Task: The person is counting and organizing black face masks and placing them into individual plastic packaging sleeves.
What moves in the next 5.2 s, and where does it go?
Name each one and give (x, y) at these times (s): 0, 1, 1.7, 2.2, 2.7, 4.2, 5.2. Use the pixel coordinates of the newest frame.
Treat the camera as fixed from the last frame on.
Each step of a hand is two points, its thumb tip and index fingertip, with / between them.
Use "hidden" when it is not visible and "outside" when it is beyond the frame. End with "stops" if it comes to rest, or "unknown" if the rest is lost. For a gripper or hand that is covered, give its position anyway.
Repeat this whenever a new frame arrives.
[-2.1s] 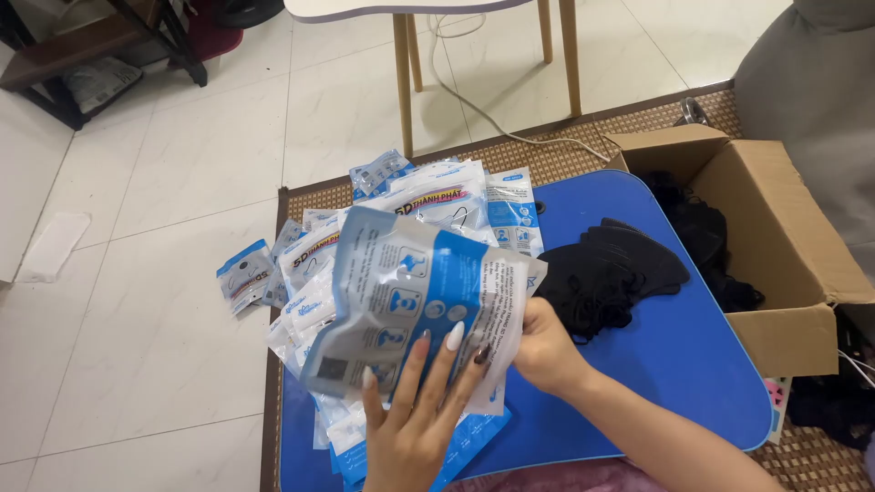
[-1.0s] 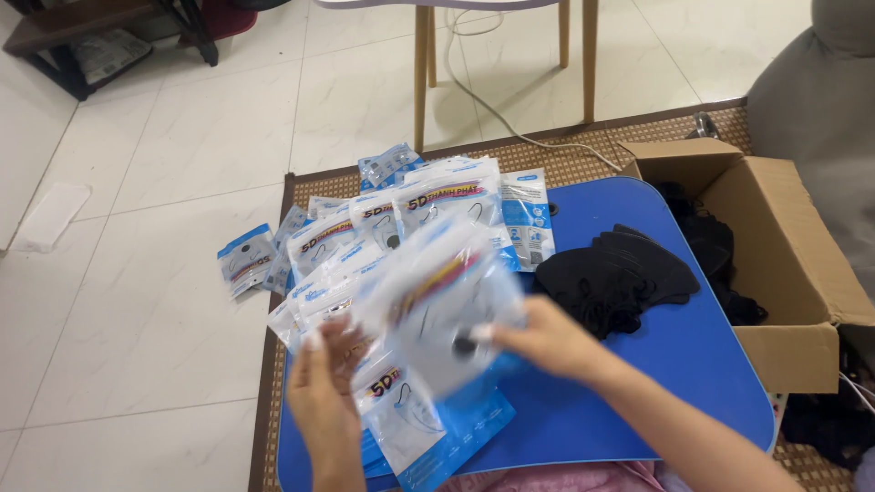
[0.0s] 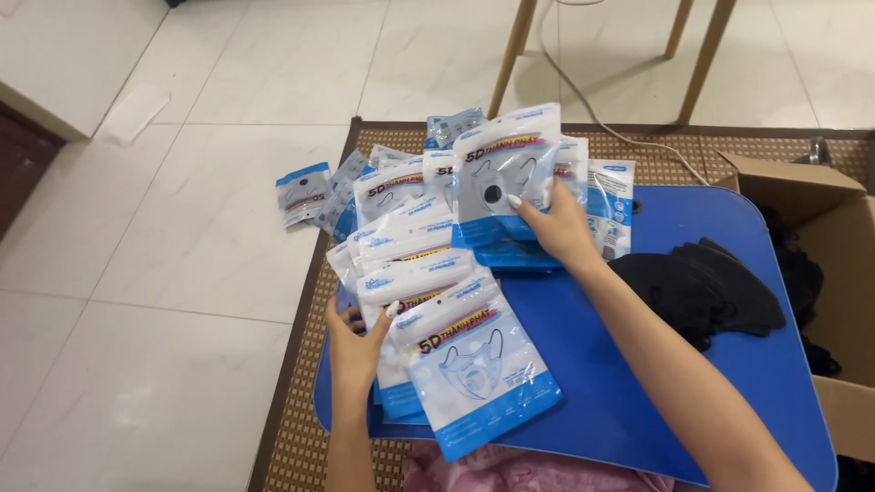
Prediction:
filled blue and white mask package: (505, 178) (454, 181) (437, 208) stops
stack of empty plastic mask sleeves: (437, 335) (436, 383) (440, 385) (450, 392) (436, 371) stops
bunch of black face masks: (666, 295) (666, 295) (666, 295) (666, 295) (671, 306) (535, 270) (548, 279)
left hand: (394, 306)/(335, 297) (400, 384)/(336, 350) (430, 333)/(414, 288) (435, 303)/(413, 260) (564, 282)/(587, 284) (522, 288)/(540, 271) (526, 310)/(547, 290)
right hand: (512, 204)/(532, 186) (467, 208)/(499, 166) (434, 233)/(451, 196) (651, 196)/(676, 142) (725, 276)/(751, 267) (568, 336)/(581, 285) (556, 333)/(573, 271)

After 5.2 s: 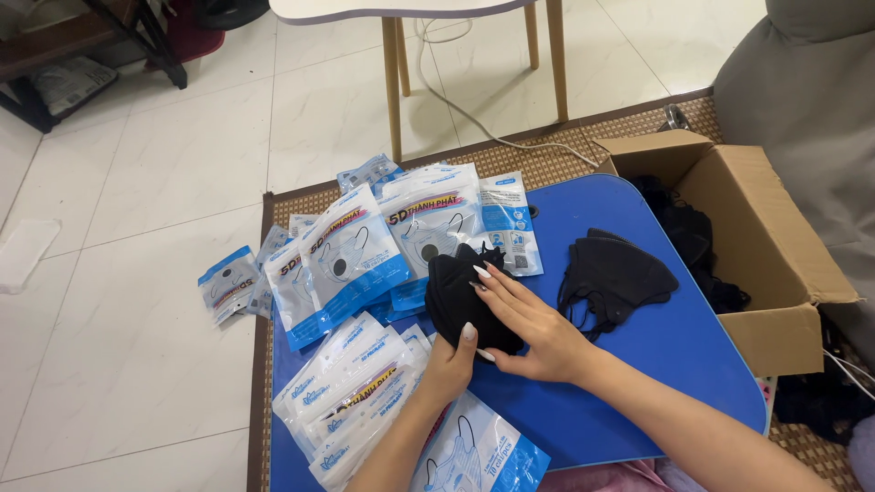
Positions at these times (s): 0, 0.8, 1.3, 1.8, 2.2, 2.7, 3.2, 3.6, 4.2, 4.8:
bunch of black face masks: (469, 295) (470, 297) (484, 307) (473, 297) (471, 296) (476, 298) (477, 299) (485, 302) (473, 292) (495, 300)
left hand: (459, 330)/(476, 304) (463, 325)/(483, 305) (477, 330)/(496, 322) (462, 320)/(483, 315) (439, 317)/(475, 346) (466, 310)/(480, 350) (478, 317)/(476, 357) (491, 327)/(480, 356) (468, 315)/(468, 352) (492, 334)/(496, 307)
right hand: (482, 344)/(475, 284) (483, 352)/(477, 287) (518, 307)/(524, 251) (520, 308)/(495, 288) (484, 348)/(475, 290) (491, 336)/(484, 282) (504, 328)/(483, 287) (498, 340)/(489, 278) (582, 268)/(584, 227) (517, 307)/(509, 263)

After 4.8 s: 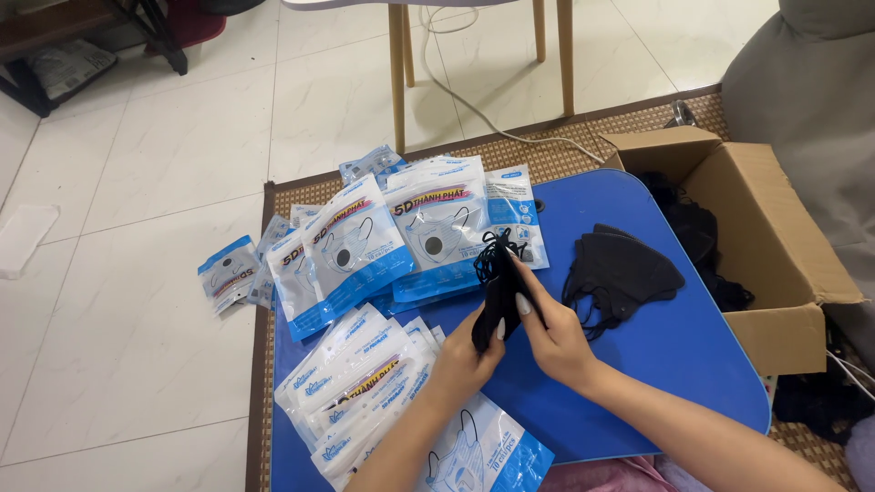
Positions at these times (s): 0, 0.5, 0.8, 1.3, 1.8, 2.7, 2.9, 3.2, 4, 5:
bunch of black face masks: (502, 294) (506, 293) (503, 295) (499, 296) (456, 277) (486, 285) (490, 286) (482, 285) (482, 298) (484, 294)
left hand: (497, 328)/(502, 301) (498, 332)/(510, 301) (496, 336)/(503, 314) (494, 332)/(497, 333) (443, 306)/(462, 326) (484, 323)/(493, 307) (488, 321)/(495, 304) (469, 311)/(479, 302) (456, 325)/(481, 304) (473, 323)/(480, 300)
right hand: (523, 301)/(516, 257) (506, 316)/(516, 253) (522, 335)/(519, 260) (537, 324)/(517, 262) (623, 260)/(631, 227) (496, 330)/(502, 269) (500, 322)/(503, 267) (604, 262)/(608, 224) (514, 310)/(501, 265) (494, 341)/(500, 268)

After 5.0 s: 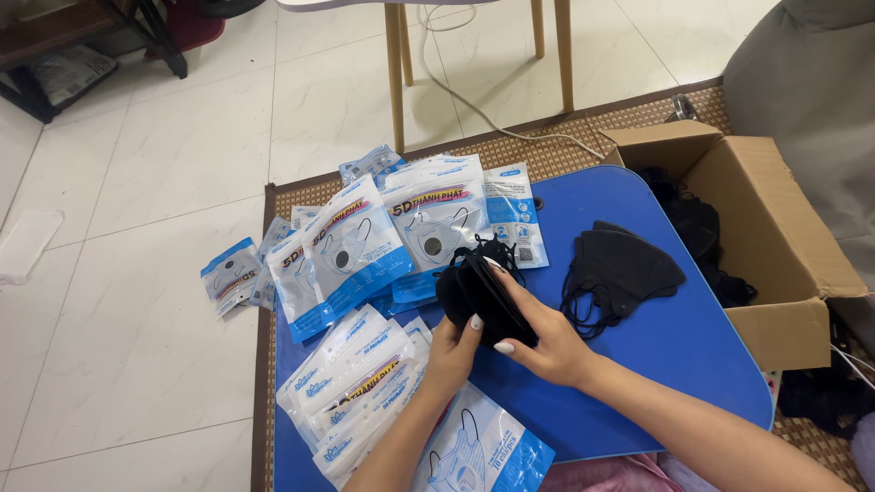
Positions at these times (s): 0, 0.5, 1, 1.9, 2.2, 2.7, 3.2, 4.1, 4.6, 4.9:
bunch of black face masks: (483, 294) (485, 298) (481, 287) (485, 295) (484, 296) (481, 294) (479, 292) (484, 292) (480, 292) (465, 284)
left hand: (473, 323)/(479, 299) (473, 320)/(485, 301) (460, 314)/(477, 301) (447, 326)/(475, 309) (450, 326)/(475, 312) (475, 322)/(488, 304) (471, 317)/(486, 302) (472, 327)/(475, 285) (462, 319)/(477, 309) (449, 307)/(467, 309)
right hand: (492, 341)/(497, 267) (513, 315)/(505, 263) (576, 271)/(595, 233) (513, 313)/(497, 270) (510, 311)/(497, 269) (509, 321)/(495, 273) (510, 317)/(493, 276) (494, 344)/(500, 274) (517, 303)/(508, 267) (603, 261)/(608, 233)

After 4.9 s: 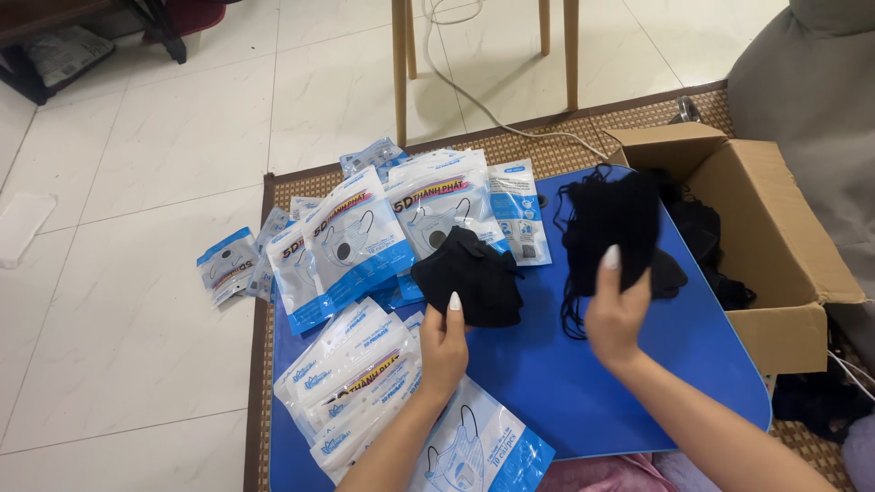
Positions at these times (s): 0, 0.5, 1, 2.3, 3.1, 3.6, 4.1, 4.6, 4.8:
bunch of black face masks: (469, 280) (484, 287) (485, 286) (488, 283) (480, 299) stops
single black face mask: hidden hidden hidden hidden hidden (622, 261) (628, 256) (631, 254) (644, 197)
left hand: (452, 302)/(470, 305) (459, 318)/(480, 286) (463, 315)/(459, 272) (473, 314)/(486, 291) (460, 306)/(464, 282) stops
right hand: (609, 261)/(616, 232) (512, 315)/(498, 272) (497, 334)/(492, 276) (513, 310)/(501, 275) (576, 250)/(575, 237) (613, 291)/(644, 241) (628, 272)/(656, 231) (656, 240)/(660, 223) (683, 230)/(692, 193)

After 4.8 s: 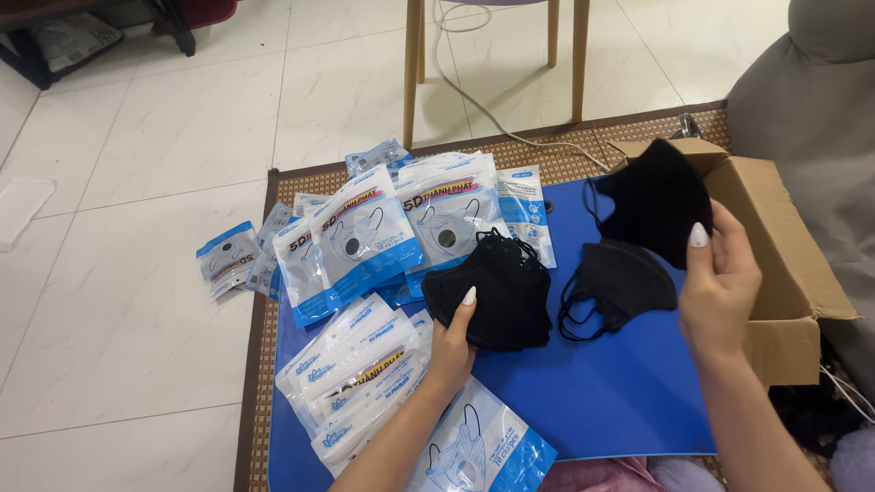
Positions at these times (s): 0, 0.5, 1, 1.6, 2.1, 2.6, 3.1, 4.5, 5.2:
bunch of black face masks: (491, 294) (492, 293) (488, 297) (500, 304) (512, 318) (502, 323) (476, 304) (474, 298) (478, 297)
single black face mask: (656, 202) (604, 199) (519, 275) (551, 316) hidden hidden hidden hidden hidden
left hand: (471, 298)/(476, 281) (471, 298)/(475, 282) (467, 294)/(476, 274) (477, 300)/(490, 292) (496, 317)/(501, 289) (494, 316)/(500, 291) (469, 304)/(448, 249) (430, 277)/(448, 261) (444, 280)/(451, 264)
right hand: (694, 236)/(703, 201) (659, 221)/(644, 193) (571, 265)/(556, 252) (563, 290)/(533, 275) (472, 284)/(452, 256) (478, 374)/(452, 261) (495, 371)/(457, 290) (512, 324)/(461, 306) (500, 343)/(458, 328)

